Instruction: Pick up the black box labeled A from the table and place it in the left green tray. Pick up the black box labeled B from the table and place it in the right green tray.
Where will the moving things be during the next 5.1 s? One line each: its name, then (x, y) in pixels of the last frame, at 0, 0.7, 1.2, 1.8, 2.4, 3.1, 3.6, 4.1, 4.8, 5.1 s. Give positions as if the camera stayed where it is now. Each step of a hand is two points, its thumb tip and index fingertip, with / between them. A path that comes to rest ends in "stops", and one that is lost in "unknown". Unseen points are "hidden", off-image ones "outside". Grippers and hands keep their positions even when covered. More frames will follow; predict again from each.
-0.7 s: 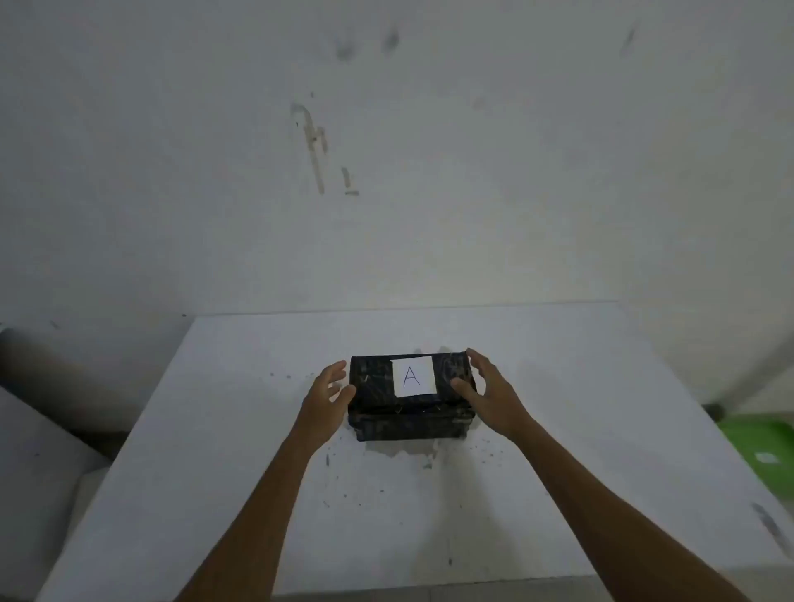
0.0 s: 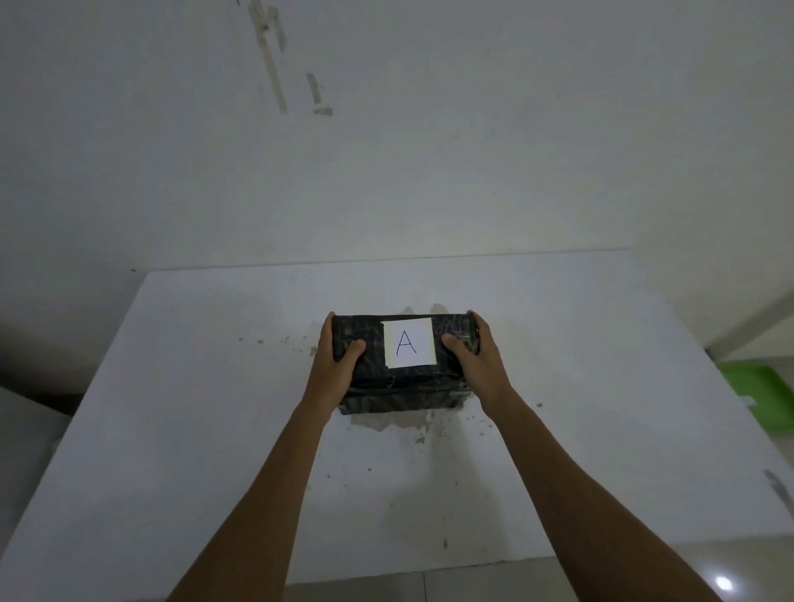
black box labeled A: (406, 349) (680, 375) outside outside outside (627, 383) (608, 397) (626, 393) stops
left hand: (361, 337)/(332, 311) (623, 343)/(578, 291) outside outside outside/(762, 256) (617, 382)/(593, 373) (597, 396)/(572, 389) (665, 352)/(649, 347) (760, 362)/(717, 343) (677, 452)/(627, 428)
right hand: (446, 332)/(468, 312) (784, 365)/(791, 333) outside outside outside (646, 378)/(649, 365) (627, 392)/(631, 382) (694, 353)/(682, 348) (786, 335)/(740, 307) (717, 407)/(670, 370)

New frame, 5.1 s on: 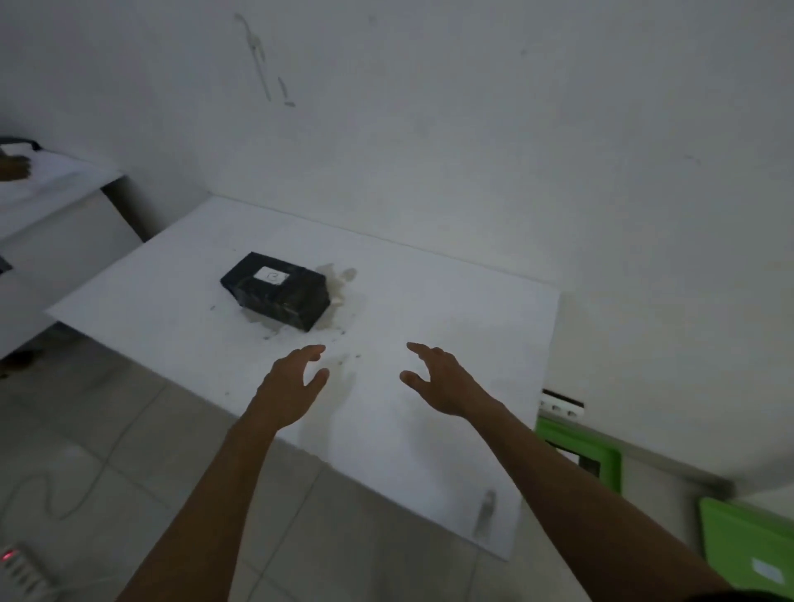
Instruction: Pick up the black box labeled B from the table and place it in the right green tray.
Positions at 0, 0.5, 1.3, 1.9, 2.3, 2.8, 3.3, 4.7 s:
black box labeled B: (275, 289) (275, 289) (283, 292) (328, 326) (379, 418) (529, 584) outside outside
left hand: (327, 369)/(321, 348) (240, 316)/(243, 300) (258, 266)/(259, 249) (311, 280)/(328, 262) (363, 353)/(393, 329) (510, 499)/(533, 454) (771, 568)/(756, 514) outside
right hand: (404, 372)/(411, 344) (314, 315)/(338, 298) (301, 277)/(331, 277) (341, 327)/(374, 338) (391, 444)/(434, 466) outside outside outside

